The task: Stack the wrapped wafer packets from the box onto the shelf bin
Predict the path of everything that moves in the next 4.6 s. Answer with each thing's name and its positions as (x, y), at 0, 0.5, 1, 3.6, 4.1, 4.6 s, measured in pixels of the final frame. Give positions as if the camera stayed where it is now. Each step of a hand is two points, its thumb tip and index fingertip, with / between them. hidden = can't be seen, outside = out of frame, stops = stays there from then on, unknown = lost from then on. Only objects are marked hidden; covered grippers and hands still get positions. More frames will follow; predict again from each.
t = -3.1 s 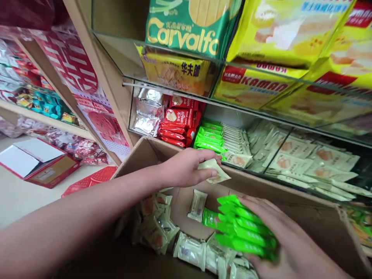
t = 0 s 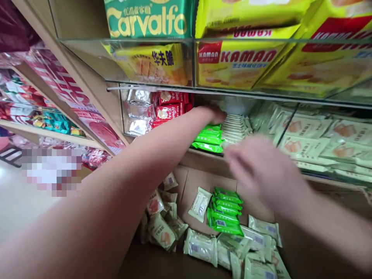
cream wafer packet: (200, 205) (192, 211) (238, 160) hidden hidden hidden
right hand: (227, 159)/(219, 160) (196, 200)/(191, 189) (253, 165)/(252, 158) (221, 109)/(219, 106) (196, 236)/(192, 237) (188, 205)/(186, 207)

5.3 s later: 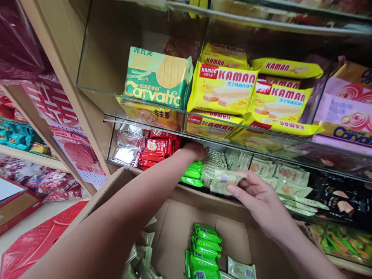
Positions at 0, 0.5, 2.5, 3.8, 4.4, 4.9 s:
cream wafer packet: (227, 182) (210, 172) (205, 155) hidden hidden hidden
left hand: (213, 150)/(202, 150) (210, 153)/(202, 151) (206, 159)/(198, 152) stops
right hand: (228, 186)/(224, 178) (213, 174)/(210, 166) (204, 159)/(200, 152) (195, 141)/(196, 137) (197, 220)/(194, 219) (150, 262)/(153, 260)

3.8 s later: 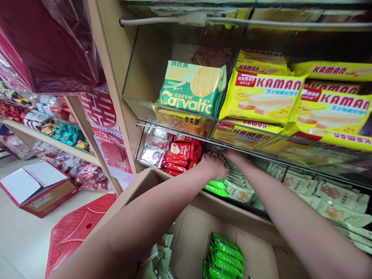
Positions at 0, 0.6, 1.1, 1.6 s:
cream wafer packet: hidden hidden (168, 259) (213, 244)
right hand: (216, 145)/(217, 141) (224, 229)/(220, 227) (170, 261)/(173, 260) (219, 237)/(218, 233)

